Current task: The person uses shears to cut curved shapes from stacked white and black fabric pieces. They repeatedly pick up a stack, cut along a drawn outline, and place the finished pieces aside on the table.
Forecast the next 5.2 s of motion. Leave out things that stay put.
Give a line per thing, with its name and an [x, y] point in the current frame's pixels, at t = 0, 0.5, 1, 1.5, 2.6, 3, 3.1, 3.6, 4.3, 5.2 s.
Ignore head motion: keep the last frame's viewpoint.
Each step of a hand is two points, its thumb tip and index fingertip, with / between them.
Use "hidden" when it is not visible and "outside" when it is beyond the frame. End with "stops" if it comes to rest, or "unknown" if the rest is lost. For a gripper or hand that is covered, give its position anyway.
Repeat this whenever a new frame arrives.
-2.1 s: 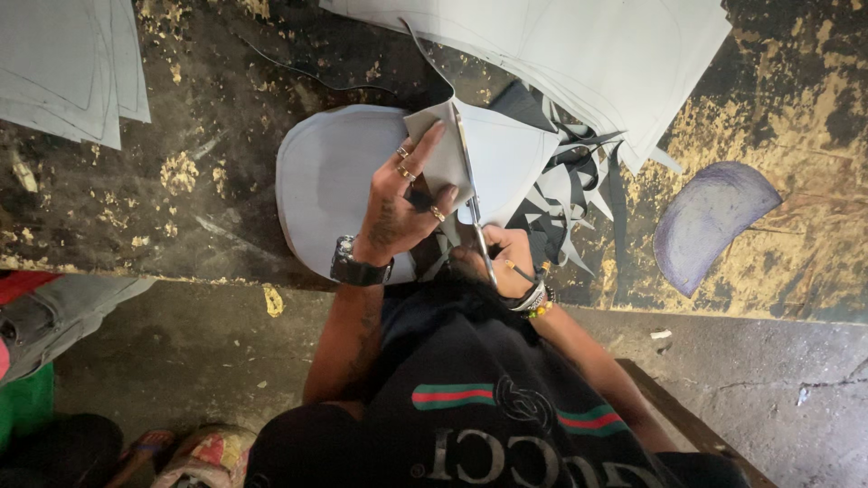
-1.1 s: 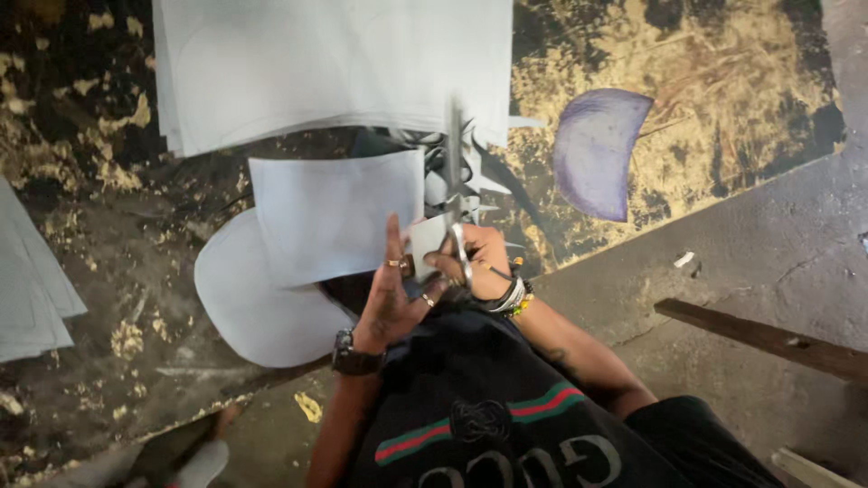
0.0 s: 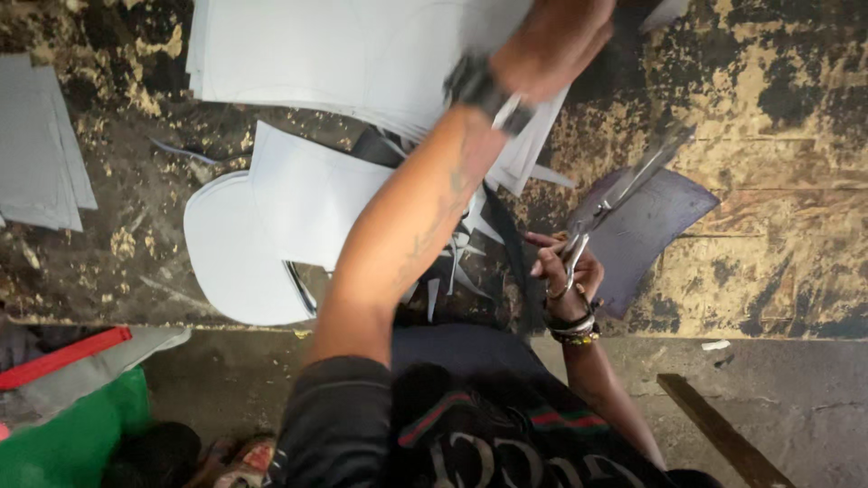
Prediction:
metal shears: [601, 211] [571, 200] [555, 207] [523, 211] [495, 245] [478, 305] [472, 312] [461, 285] [454, 292] [435, 294]
white fabric piece with curved outline: [312, 197] [356, 214] [325, 214] [299, 176] [363, 260] [274, 320] [254, 320] [210, 344] [233, 397] [276, 434]
left hand: [597, 37]/outside [372, 157]/[371, 124] [316, 155]/[313, 151] [277, 200]/[248, 185] [371, 241]/[347, 205] [275, 302]/[262, 241] [261, 293]/[257, 230] [227, 292]/[229, 234] [279, 313]/[282, 250] [340, 327]/[347, 257]
right hand: [544, 250]/[543, 255] [530, 241]/[533, 245] [520, 244]/[524, 249] [495, 256]/[501, 256] [479, 305]/[486, 295] [518, 369]/[477, 324] [516, 378]/[470, 328] [499, 356]/[476, 310] [469, 333]/[487, 312] [459, 344]/[468, 312]

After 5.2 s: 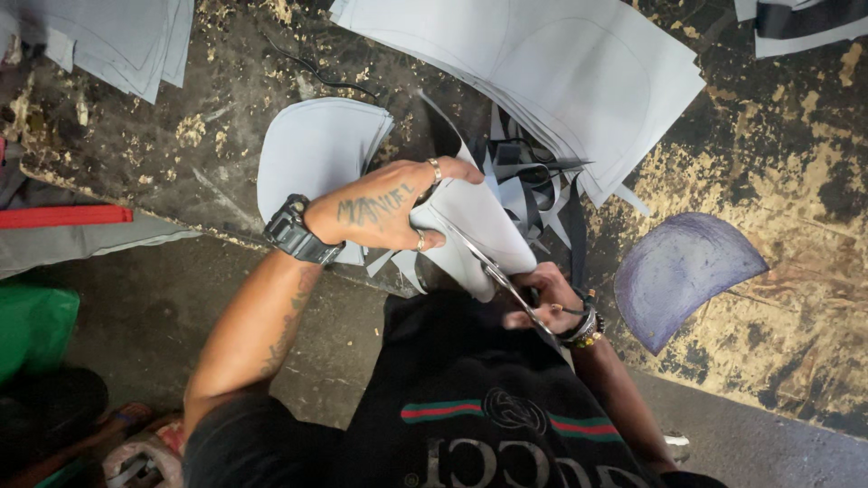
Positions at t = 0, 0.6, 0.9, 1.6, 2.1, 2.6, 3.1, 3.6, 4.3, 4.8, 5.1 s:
metal shears: [494, 271] [493, 270] [491, 269] [533, 243] [533, 229] [533, 231] [527, 228] [505, 238] [488, 235] [491, 220] [497, 214]
white fabric piece with curved outline: [454, 244] [454, 264] [455, 262] [383, 165] [383, 174] [328, 146] [334, 138] [366, 128] [457, 142] [456, 145] [455, 150]
square black fabric piece: [491, 217] [498, 228] [493, 219] [547, 190] stops
left hand: [440, 241]/[482, 174] [448, 248]/[486, 183] [449, 248]/[487, 183] [351, 125]/[303, 94] [374, 219]/[362, 178] [254, 145]/[260, 144] [342, 181]/[310, 166] [411, 168]/[406, 144] [473, 174]/[453, 138] [466, 177]/[454, 146] [469, 188]/[427, 145]
right hand: [503, 322]/[517, 299] [492, 309]/[492, 294] [491, 307]/[500, 300] [514, 283]/[527, 286] [516, 277]/[529, 280] [522, 282]/[523, 276] [513, 274]/[523, 279] [492, 285]/[498, 286] [478, 284]/[469, 253] [466, 266]/[474, 269] [469, 263]/[476, 257]

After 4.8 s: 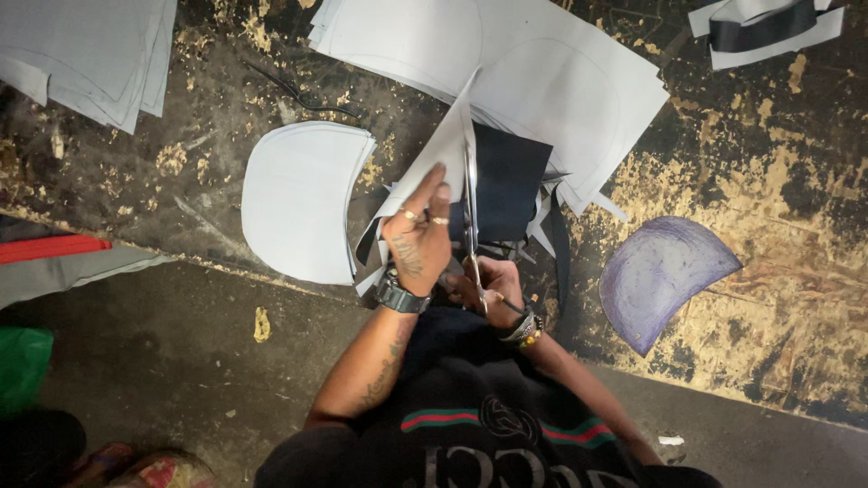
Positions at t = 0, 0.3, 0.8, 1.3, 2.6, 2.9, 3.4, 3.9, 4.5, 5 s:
metal shears: [473, 233] [479, 226] [491, 222] [497, 221] [503, 230] [503, 233] [505, 231] [498, 237] stops
white fabric piece with curved outline: [437, 160] [436, 165] [445, 149] [453, 162] [417, 182] [412, 189] [422, 186] [407, 177] [394, 163] [407, 166]
left hand: [448, 190]/[434, 161] [450, 200]/[409, 161] [456, 216]/[413, 170] [448, 235]/[419, 182] [397, 228]/[374, 163] [383, 228]/[374, 160] [380, 235]/[385, 166] [366, 197]/[356, 155] [375, 201]/[341, 139] [381, 206]/[349, 145]
right hand: [452, 278]/[460, 281] [454, 275]/[461, 269] [462, 266]/[469, 264] [468, 266]/[476, 270] [476, 278]/[486, 286] [479, 284]/[487, 286] [479, 282]/[484, 278] [474, 285]/[481, 287] [471, 288]/[481, 284] [473, 284]/[481, 279]

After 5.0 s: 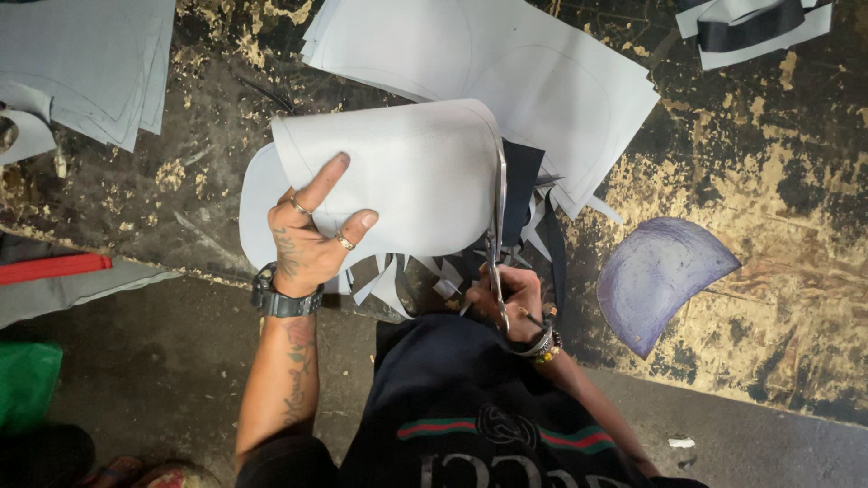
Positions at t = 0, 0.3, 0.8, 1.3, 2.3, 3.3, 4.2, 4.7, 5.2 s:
metal shears: [495, 244] [493, 245] [497, 249] [496, 255] [487, 261] [486, 259] [506, 248] [491, 281] [515, 274]
white fabric piece with curved outline: [400, 176] [399, 184] [399, 189] [394, 194] [398, 193] [414, 228] [415, 192] [412, 228] [385, 221]
left hand: [375, 216]/[343, 157] [371, 220]/[340, 158] [360, 229]/[349, 163] [350, 234]/[362, 171] [346, 228]/[361, 173] [369, 250]/[411, 210] [379, 190]/[389, 171] [431, 157]/[407, 128] [400, 205]/[372, 199]
right hand: [470, 292]/[478, 286] [468, 293]/[474, 290] [472, 299]/[484, 303] [474, 305]/[494, 310] [472, 309]/[480, 306] [472, 305]/[484, 301] [485, 293]/[496, 300] [476, 319]/[488, 325] [498, 315]/[506, 317]

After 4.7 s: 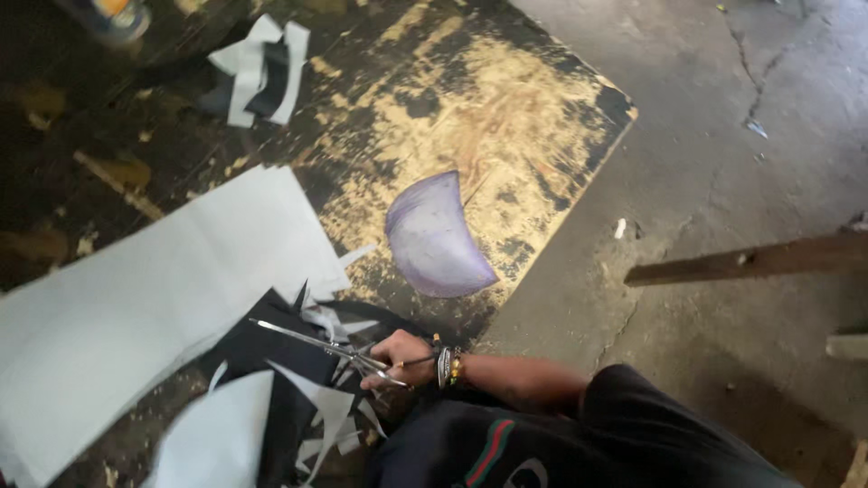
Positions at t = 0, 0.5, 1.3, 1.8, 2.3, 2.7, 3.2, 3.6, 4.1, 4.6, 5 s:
metal shears: [339, 351] [344, 325] [339, 317] [338, 363] [310, 387] [304, 394] [310, 390] [316, 381] [307, 375] [314, 373] [316, 367]
white fabric piece with curved outline: [224, 434] [212, 447] [54, 430] [170, 436] [169, 443] [168, 449] [184, 441] [189, 439] [205, 436] [203, 428] [213, 406]
left hand: [154, 386]/[96, 409] [204, 424]/[177, 455] outside [252, 425]/[234, 421] [243, 414]/[210, 416] [238, 420]/[201, 425] [244, 417]/[202, 426] [249, 413]/[206, 421] [254, 411]/[196, 435] [260, 409]/[195, 443] [282, 409]/[215, 429]
right hand: [365, 387]/[382, 369] [373, 362]/[381, 351] [369, 357]/[373, 350] [377, 388]/[387, 372] [350, 418]/[357, 399] [350, 427]/[353, 404] [348, 427]/[355, 399] [352, 410]/[360, 397] [344, 411]/[357, 402] [348, 409]/[358, 398] [343, 404]/[345, 392]

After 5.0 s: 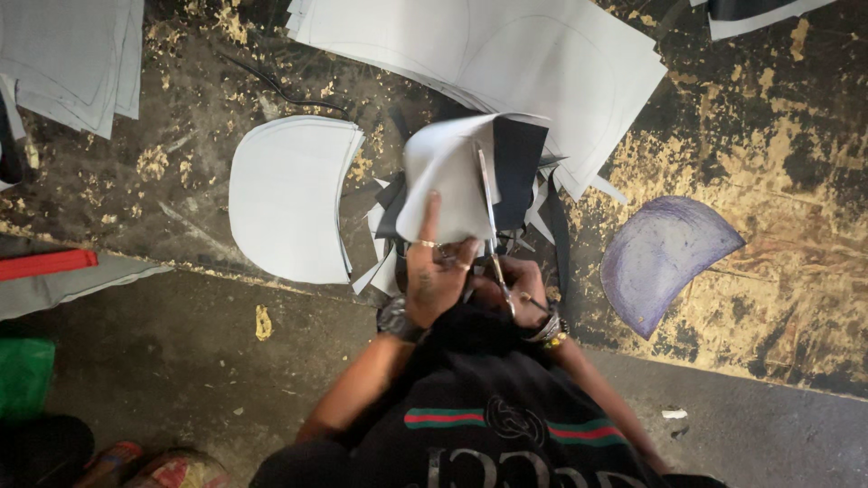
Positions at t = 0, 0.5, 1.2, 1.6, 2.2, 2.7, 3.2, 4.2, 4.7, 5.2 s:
metal shears: [492, 241] [490, 281] [497, 262] [492, 257] [488, 257] [486, 254] [478, 246] [481, 240] [483, 271] [481, 256]
white fabric piece with curved outline: [445, 179] [429, 210] [410, 172] [411, 179] [408, 181] [405, 183] [400, 182] [420, 190] [440, 242] [438, 230]
left hand: [469, 238]/[423, 190] [376, 176]/[403, 163] [422, 204]/[403, 164] [434, 210]/[419, 178] [431, 209]/[416, 177] [429, 208]/[413, 178] [428, 208]/[410, 181] [449, 229]/[431, 198] [429, 237]/[421, 218] [436, 216]/[428, 180]
right hand: [476, 282]/[480, 277] [504, 324]/[511, 318] [510, 321]/[519, 318] [502, 319]/[486, 296] [488, 314]/[471, 289] [489, 314]/[470, 280] [487, 302]/[468, 291] [466, 293]/[466, 293] [496, 332]/[498, 323] [487, 305]/[485, 290]

